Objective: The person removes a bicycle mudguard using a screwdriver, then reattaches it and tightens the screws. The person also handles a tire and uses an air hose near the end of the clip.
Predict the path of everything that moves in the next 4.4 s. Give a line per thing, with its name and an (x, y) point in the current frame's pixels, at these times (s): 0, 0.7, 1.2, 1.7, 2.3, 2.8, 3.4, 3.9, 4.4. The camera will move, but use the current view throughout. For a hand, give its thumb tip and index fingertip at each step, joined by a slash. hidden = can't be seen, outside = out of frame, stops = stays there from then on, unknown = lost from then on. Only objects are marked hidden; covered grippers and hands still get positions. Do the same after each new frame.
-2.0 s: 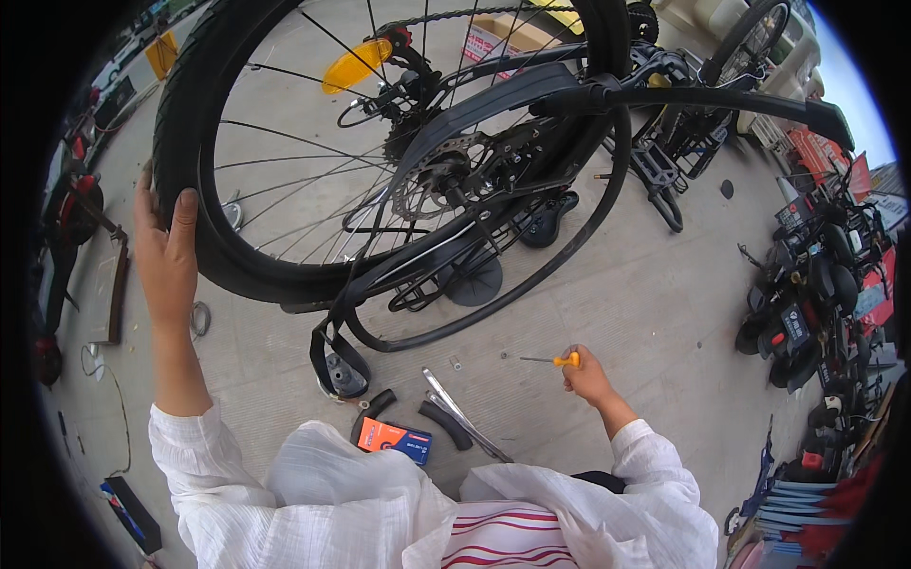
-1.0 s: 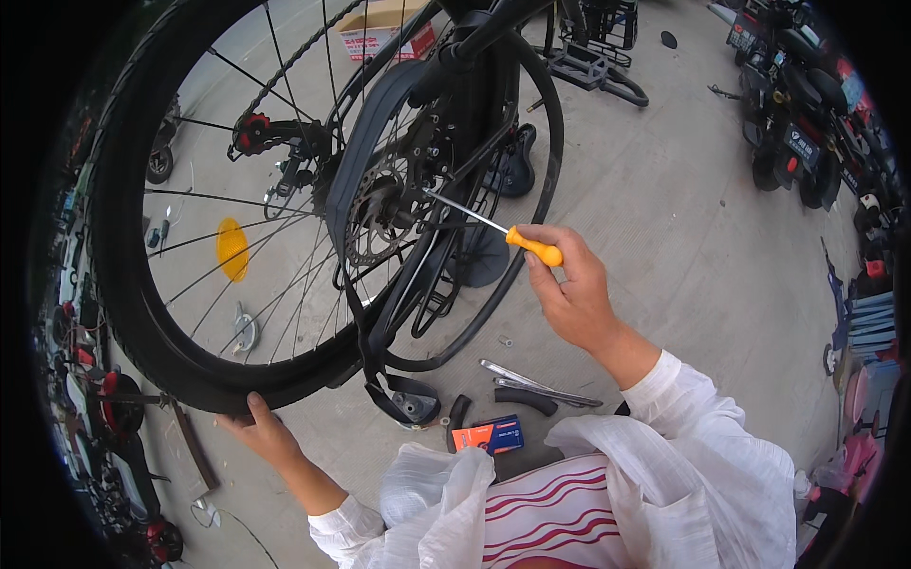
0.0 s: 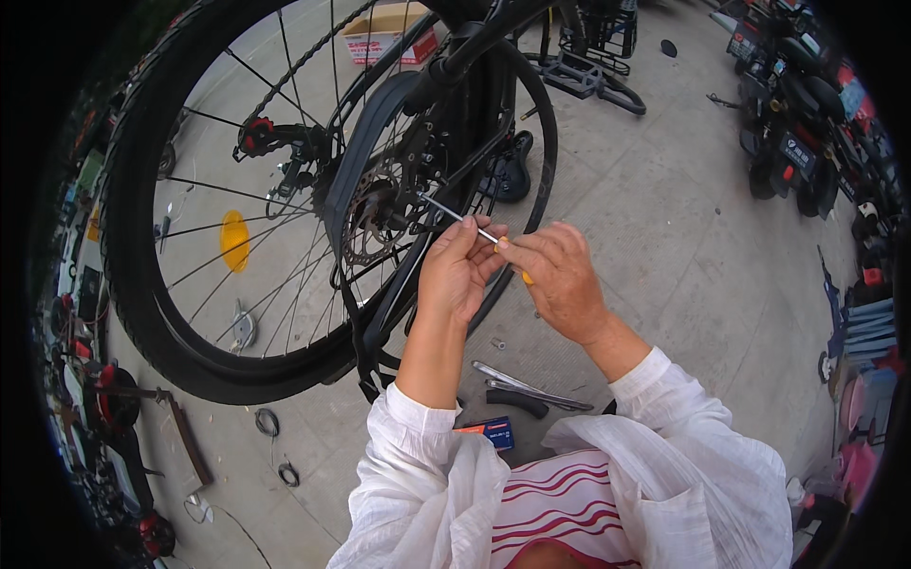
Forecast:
yellow T-handle hex screwdriver: (497, 240) (501, 239) (500, 233) (495, 240) (495, 239) (497, 236) (512, 217) (505, 212) (514, 197)
left hand: (464, 216)/(486, 221) (468, 211)/(487, 217) (480, 218)/(495, 221) (495, 231)/(508, 221) (491, 227)/(504, 225) (489, 224)/(505, 229) (488, 203)/(506, 198) (483, 196)/(501, 193) (482, 184)/(504, 176)
right hand: (521, 272)/(508, 244) (542, 245)/(518, 249) (549, 238)/(529, 240) (544, 239)/(515, 287) (537, 234)/(522, 238) (526, 253)/(530, 251) (535, 250)/(541, 235) (528, 248)/(536, 222) (549, 222)/(546, 184)

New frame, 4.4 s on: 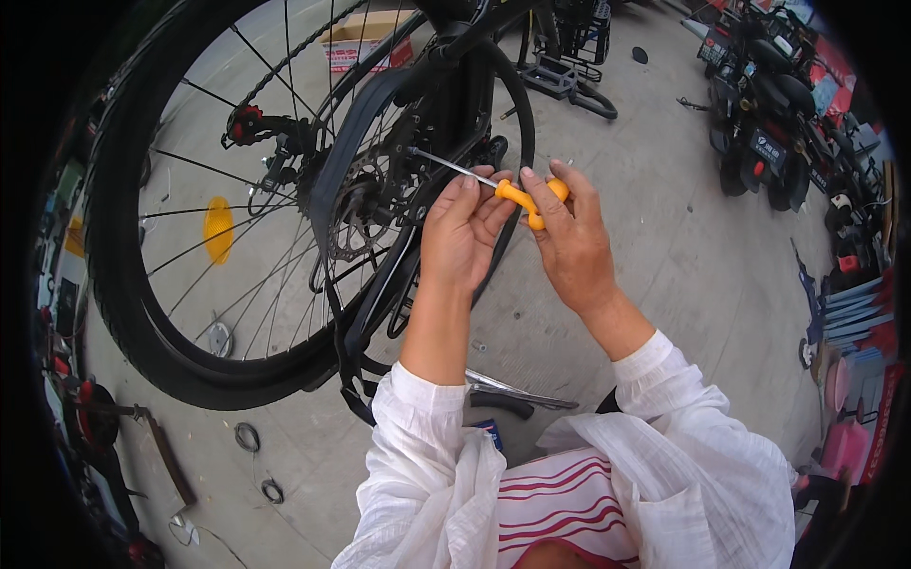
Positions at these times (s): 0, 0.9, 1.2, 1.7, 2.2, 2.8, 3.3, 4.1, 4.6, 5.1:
yellow T-handle hex screwdriver: (500, 188) (527, 188) (522, 183) (548, 173) (547, 177) (534, 177) (528, 178) (537, 179) (536, 183) (529, 181)
left hand: (468, 177)/(489, 169) (518, 173)/(539, 171) (520, 172)/(540, 170) (543, 170)/(558, 177) (537, 173)/(549, 175) (531, 171)/(542, 171) (529, 169)/(540, 170) stops
right hand: (535, 211)/(533, 172) (563, 176)/(547, 198) (553, 213)/(566, 176) (592, 196)/(583, 188) (592, 170)/(573, 214) (572, 187)/(561, 196) (548, 220)/(556, 182) (567, 193)/(561, 202) (566, 199)/(569, 197) (554, 217)/(561, 187)

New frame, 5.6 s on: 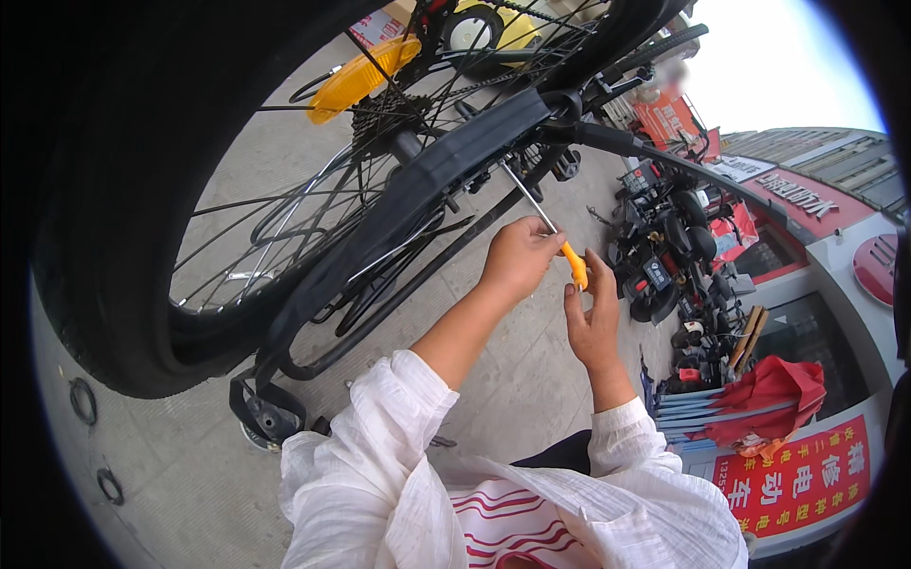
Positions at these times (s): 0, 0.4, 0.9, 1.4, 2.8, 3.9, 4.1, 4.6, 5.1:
left hand: (562, 237)/(562, 237) (566, 239)/(563, 236) (565, 238)/(562, 237) (565, 238)/(563, 238) (561, 233)/(556, 236) (552, 221)/(555, 232) (551, 222)/(552, 233) (549, 215)/(549, 225) (535, 207)/(545, 212)
right hand: (589, 268)/(580, 262) (589, 253)/(565, 275) (591, 254)/(566, 280) (583, 263)/(578, 260) (594, 244)/(562, 259) (567, 279)/(589, 238) (547, 257)/(565, 223) (587, 226)/(554, 230) (560, 247)/(549, 231)

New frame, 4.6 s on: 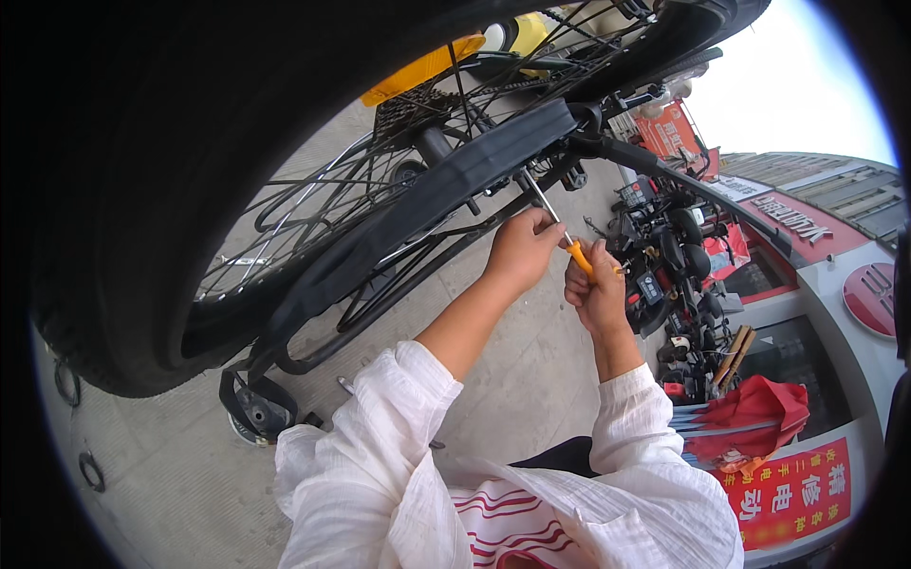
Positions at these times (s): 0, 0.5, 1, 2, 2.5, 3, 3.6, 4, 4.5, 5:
yellow T-handle hex screwdriver: (567, 238) (562, 242) (534, 265) (528, 270) (527, 266) (528, 269) (532, 265) (529, 263) stops
left hand: (562, 227)/(560, 236) (549, 218)/(558, 223) (505, 222)/(520, 229) (496, 213)/(512, 224) (495, 208)/(512, 221) (508, 217)/(526, 240) (513, 220)/(530, 243) (519, 226)/(533, 246) (517, 222)/(531, 246) (511, 221)/(526, 246)
right hand: (599, 240)/(565, 242) (570, 259)/(560, 242) (542, 287)/(545, 262) (542, 307)/(552, 288) (549, 302)/(556, 282) (552, 303)/(543, 298) (569, 280)/(540, 296) (551, 299)/(542, 292) (563, 296)/(544, 299) (561, 292)/(548, 290)

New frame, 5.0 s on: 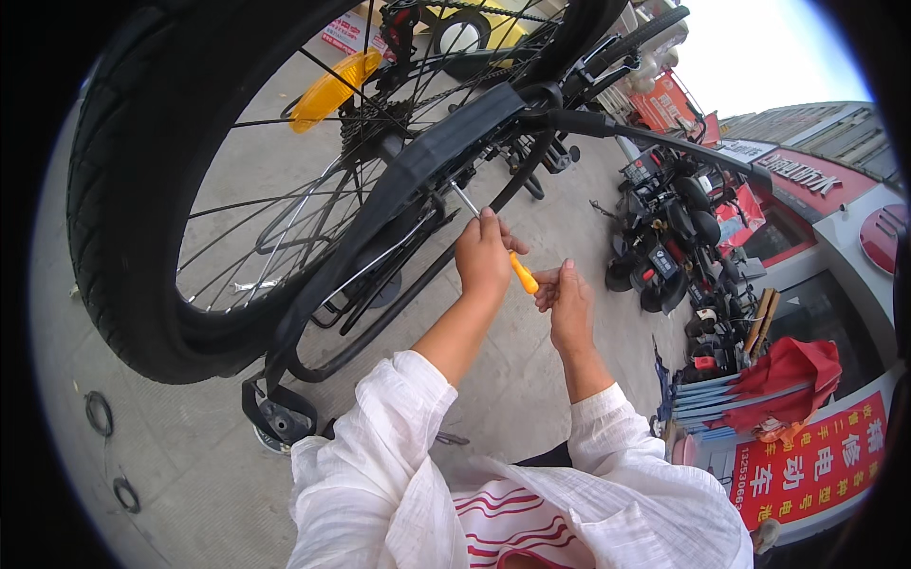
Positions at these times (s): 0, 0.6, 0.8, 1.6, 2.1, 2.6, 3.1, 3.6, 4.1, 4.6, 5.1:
yellow T-handle hex screwdriver: (508, 252) (508, 250) (509, 251) (510, 248) (520, 248) (696, 334) (695, 337) (695, 342) (689, 340) (682, 342) (679, 345)
bicycle wheel with black tire and yellow reflector: (349, 149) (349, 149) (349, 149) (349, 149) (349, 149) (326, 104) (318, 98) (339, 97) (352, 100) (361, 101) (374, 99)
left hand: (485, 208)/(505, 230) (484, 204)/(504, 226) (483, 204)/(503, 226) (483, 199)/(502, 222) (491, 212)/(478, 226) unknown
right hand: (547, 270)/(536, 271) (543, 276)/(519, 290) (541, 286)/(536, 281) (522, 263)/(526, 240) (504, 264)/(513, 246) (537, 357)/(540, 335) (538, 374)/(539, 351) (534, 379)/(533, 359) (533, 382)/(531, 361) stops

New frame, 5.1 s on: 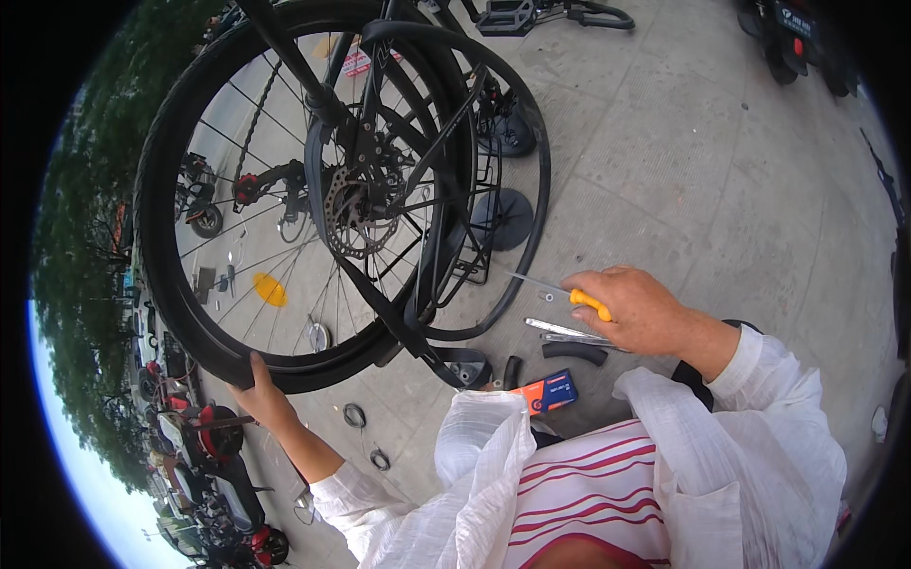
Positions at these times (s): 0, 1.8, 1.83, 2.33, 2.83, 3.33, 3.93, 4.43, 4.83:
yellow T-handle hex screwdriver: (569, 294) (609, 332) (608, 330) (639, 281) (628, 254) (628, 254) (628, 254) (628, 254) hidden
flat black inner tube: (316, 206) (314, 272) (302, 276) (153, 260) (108, 311) (177, 191) (148, 233) (136, 265) (91, 202)
left hand: (251, 354)/(237, 351) (385, 328)/(382, 323) (376, 329)/(375, 320) (131, 328)/(147, 297) (151, 355)/(150, 323) (136, 369)/(173, 326) (212, 483)/(231, 477) (209, 493)/(221, 486) (187, 454)/(211, 444)
right hand: (578, 316)/(574, 289) (613, 347)/(608, 337) (615, 347)/(610, 336) (630, 293)/(628, 276) (512, 310)/(516, 305) (243, 20)/(257, 15) outside (173, 57)/(240, 68) (166, 5)/outside

